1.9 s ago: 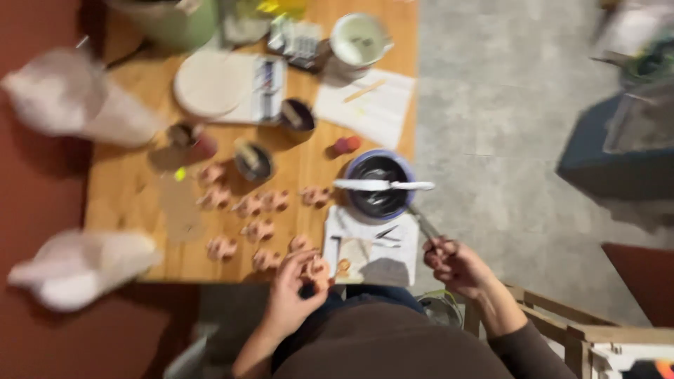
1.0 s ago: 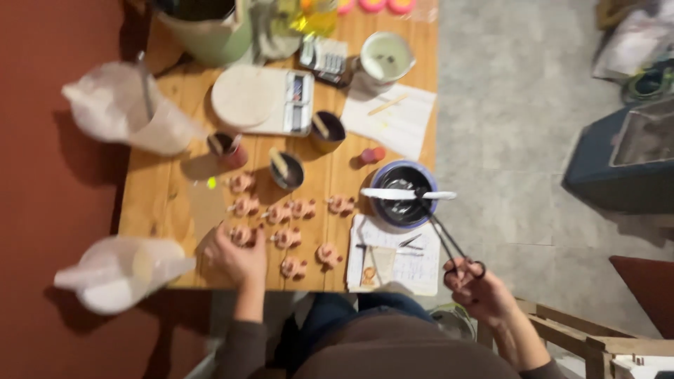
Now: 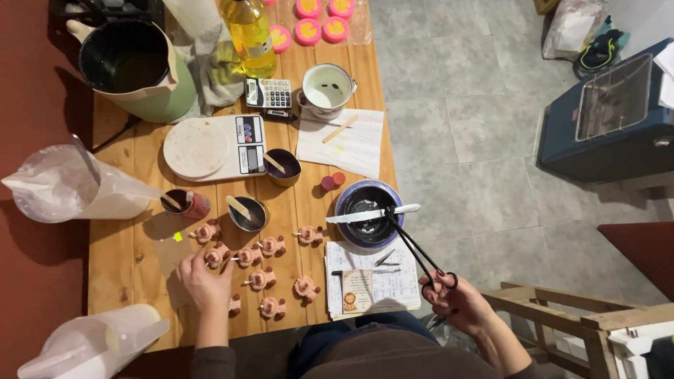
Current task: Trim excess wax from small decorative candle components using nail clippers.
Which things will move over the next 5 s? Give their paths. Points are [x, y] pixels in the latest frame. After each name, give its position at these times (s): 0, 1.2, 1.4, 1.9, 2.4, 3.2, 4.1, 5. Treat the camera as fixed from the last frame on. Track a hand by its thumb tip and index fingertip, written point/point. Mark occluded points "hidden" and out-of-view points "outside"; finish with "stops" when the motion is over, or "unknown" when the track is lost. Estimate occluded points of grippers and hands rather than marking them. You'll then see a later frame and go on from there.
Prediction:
black wick trimmer scissors: [415, 247] [419, 201] [432, 197] [428, 207] [429, 262] [417, 260] [420, 242] [417, 253]
small pink lion candle: [217, 256] [390, 254] [390, 233] [374, 229] [366, 238] [359, 236] [332, 255] [201, 266]
left hand: [231, 259]/[206, 250] [393, 267]/[375, 220] [392, 255]/[373, 219] [381, 247]/[370, 219] [373, 241]/[370, 229] [372, 245]/[371, 227] [349, 268]/[335, 236] [213, 261]/[194, 259]
right hand: [445, 275]/[426, 282] [425, 245]/[413, 241] [430, 236]/[417, 233] [440, 255]/[432, 244] [483, 289]/[447, 281] [458, 286]/[440, 280] [458, 265]/[439, 269] [449, 276]/[432, 284]

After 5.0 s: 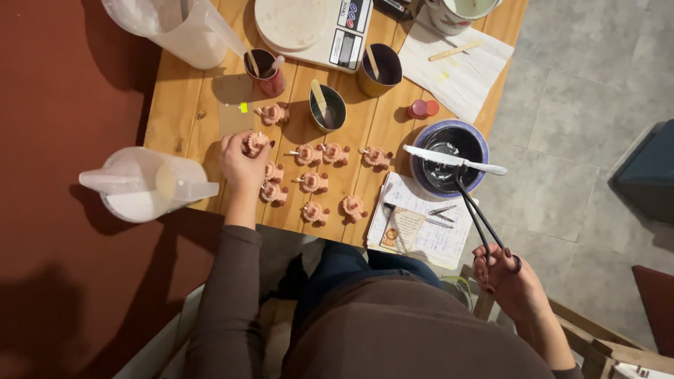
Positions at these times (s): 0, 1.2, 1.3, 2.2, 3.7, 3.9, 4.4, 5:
black wick trimmer scissors: [479, 219] [494, 218] [496, 217] [518, 232] [514, 222] [528, 218] [498, 198] [491, 217]
small pink lion candle: [273, 114] [297, 142] [331, 158] [478, 186] [471, 183] [466, 175] [344, 153] [281, 120]
left hand: [268, 144]/[251, 134] [317, 161]/[277, 104] [344, 180]/[313, 110] [494, 209]/[508, 167] [479, 189]/[498, 164] [474, 183]/[493, 154] [366, 167]/[353, 134] [297, 134]/[281, 107]
right hand: [508, 254]/[478, 254] [523, 256]/[490, 257] [527, 257]/[493, 254] [574, 279]/[546, 259] [554, 257]/[544, 257] [565, 249]/[548, 252] [524, 235]/[505, 237] [513, 250]/[496, 251]

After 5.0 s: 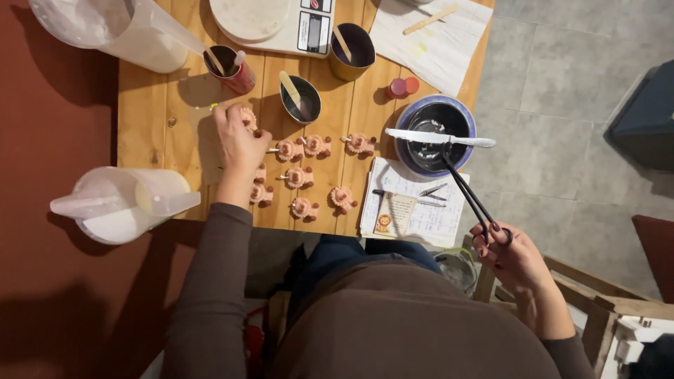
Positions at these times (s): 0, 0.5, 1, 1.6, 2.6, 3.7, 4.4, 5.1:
black wick trimmer scissors: [471, 197] [469, 198] [469, 179] [480, 173] [505, 220] [495, 199] [480, 177] [474, 185]
small pink lion candle: [299, 178] [299, 178] [299, 178] [294, 178] [454, 178] [449, 163] [320, 171] [305, 166]
left hand: [263, 132]/[243, 106] [265, 131]/[235, 107] [317, 191]/[277, 182] [309, 182]/[265, 171] [468, 197]/[486, 159] [456, 180]/[468, 162] [339, 181]/[329, 150] [314, 173]/[296, 147]
right hand: [495, 229]/[478, 231] [494, 228]/[476, 232] [503, 210]/[483, 217] [517, 202]/[497, 210] [553, 263]/[527, 240] [538, 230]/[520, 225] [505, 208]/[485, 211] [503, 214]/[482, 219]

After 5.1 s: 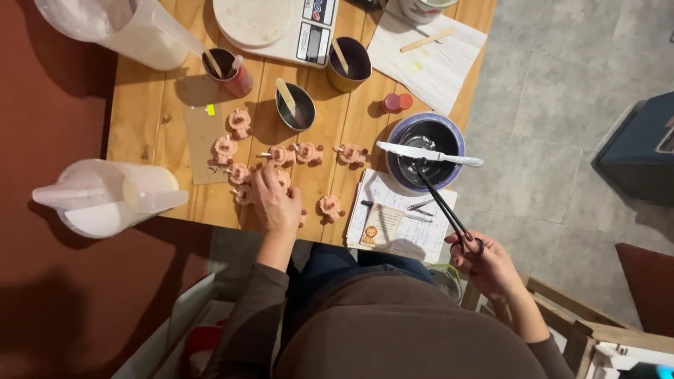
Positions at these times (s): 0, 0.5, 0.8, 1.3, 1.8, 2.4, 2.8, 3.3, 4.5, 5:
black wick trimmer scissors: [444, 207] [451, 206] [455, 209] [469, 195] [515, 152] [495, 152] [488, 196] [477, 222] [469, 215] [470, 202]
small pink lion candle: [281, 155] [281, 155] [286, 155] [331, 183] [432, 187] [432, 171] [434, 180] [425, 192] [418, 181] [365, 175]
left hand: [290, 186]/[272, 160] [300, 168]/[272, 129] [298, 159]/[275, 128] [342, 192]/[338, 170] [440, 206]/[435, 151] [434, 166]/[446, 154] [414, 156]/[444, 157] [438, 149]/[441, 172] [436, 139]/[434, 172] [382, 190]/[376, 165]
right hand: [469, 238]/[451, 242] [476, 241]/[457, 242] [478, 244]/[459, 245] [471, 244]/[457, 229] [487, 192]/[475, 189] [469, 184]/[459, 184] [506, 237]/[494, 223] [520, 266]/[496, 241] [500, 243]/[491, 242] [501, 235]/[477, 234]

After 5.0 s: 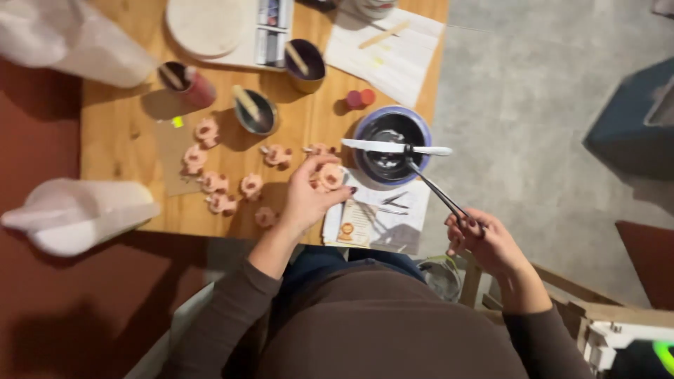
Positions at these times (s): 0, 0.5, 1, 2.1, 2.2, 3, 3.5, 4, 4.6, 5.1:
black wick trimmer scissors: [438, 193] [398, 206] [398, 210] [315, 119] [321, 122] [436, 210] stops
small pink lion candle: [329, 176] [247, 158] [249, 153] [240, 152] stops
small pink lion candle: [277, 156] [277, 156] [277, 156] [281, 160] [285, 161] [369, 178] [383, 182] stops
left hand: [347, 190]/[339, 165] [257, 161]/[241, 147] [259, 156]/[243, 144] [262, 162]/[270, 153] [264, 162]/[276, 151] [368, 128]/[390, 159] [399, 134]/[403, 178] stops
right hand: [469, 225]/[449, 225] [431, 238]/[413, 235] [429, 247]/[411, 244] [312, 159]/[309, 145] [320, 163]/[313, 149] [476, 244]/[453, 234] [490, 235]/[457, 229] [477, 230]/[457, 227] stops

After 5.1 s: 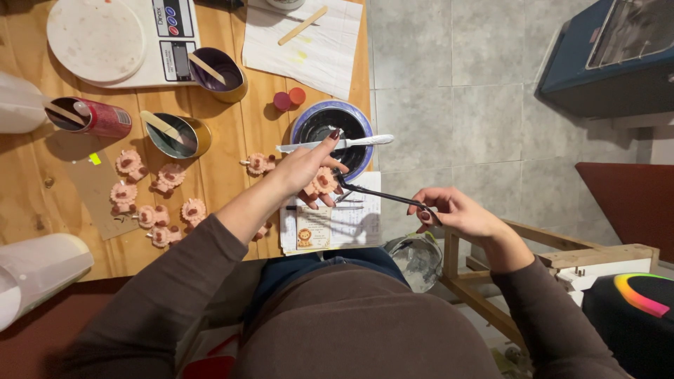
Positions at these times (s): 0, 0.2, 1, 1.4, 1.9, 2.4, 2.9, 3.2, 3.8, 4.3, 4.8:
black wick trimmer scissors: [388, 196] [389, 195] [359, 179] [307, 174] [275, 154] [241, 133] [264, 134] [345, 147] [404, 202] stops
small pink lion candle: [322, 181] [322, 180] [235, 194] [238, 189] [237, 188] [221, 185] stops
small pink lion candle: [260, 164] [260, 164] [260, 164] [260, 164] [260, 164] [262, 161] [251, 168] [273, 168] [335, 170] [343, 168] [341, 168]
left hand: [333, 132]/[346, 172] [334, 132]/[346, 172] [250, 195]/[232, 177] [235, 183]/[219, 172] [234, 183]/[217, 170] [268, 175]/[274, 164] [242, 177]/[247, 157] [240, 159]/[276, 141] [321, 125]/[351, 156] [335, 127]/[360, 153] [332, 128]/[356, 156]
right hand: [426, 218]/[412, 213] [425, 217]/[415, 214] [383, 216]/[369, 210] [327, 215]/[321, 206] [300, 197]/[288, 164] [270, 174]/[266, 139] [273, 194]/[280, 153] [373, 209]/[354, 181] [443, 239]/[423, 219] [440, 229]/[419, 213] [442, 231]/[422, 217]

